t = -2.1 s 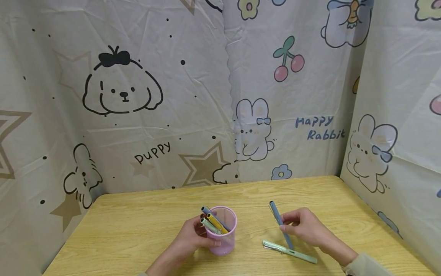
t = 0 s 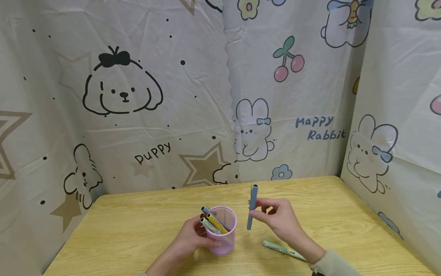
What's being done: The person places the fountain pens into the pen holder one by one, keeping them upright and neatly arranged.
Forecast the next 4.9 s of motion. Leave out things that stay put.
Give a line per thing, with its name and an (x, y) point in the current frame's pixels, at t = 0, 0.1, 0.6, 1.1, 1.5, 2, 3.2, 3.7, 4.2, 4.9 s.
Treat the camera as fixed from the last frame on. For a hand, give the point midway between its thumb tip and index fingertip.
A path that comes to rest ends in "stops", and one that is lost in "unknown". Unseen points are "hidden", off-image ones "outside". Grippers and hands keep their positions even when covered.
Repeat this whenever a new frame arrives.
blue fountain pen: (252, 207) (250, 206) (239, 197) (230, 200) (228, 204) (227, 207) (222, 218) stops
right hand: (248, 206) (245, 205) (235, 198) (227, 202) (225, 205) (224, 207) (262, 217) (274, 231) (282, 244) (286, 249)

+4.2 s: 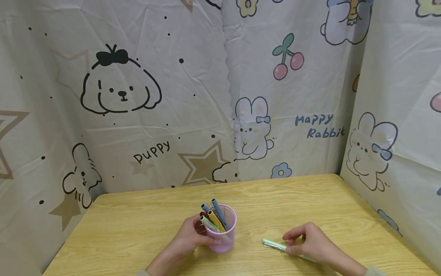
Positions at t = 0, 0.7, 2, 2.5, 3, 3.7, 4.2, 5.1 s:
light green fountain pen: (288, 249) (290, 250) (291, 250) (291, 251) (289, 245) (282, 239) (276, 238) (260, 231)
right hand: (282, 242) (285, 247) (285, 248) (285, 247) (283, 242) (277, 236) (272, 233) (258, 225)

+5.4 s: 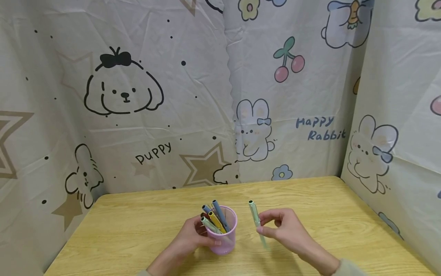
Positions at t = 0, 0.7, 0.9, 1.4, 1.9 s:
light green fountain pen: (258, 224) (250, 220) (246, 216) (237, 204) (229, 205)
right hand: (255, 223) (246, 218) (242, 215) (234, 204) (226, 203)

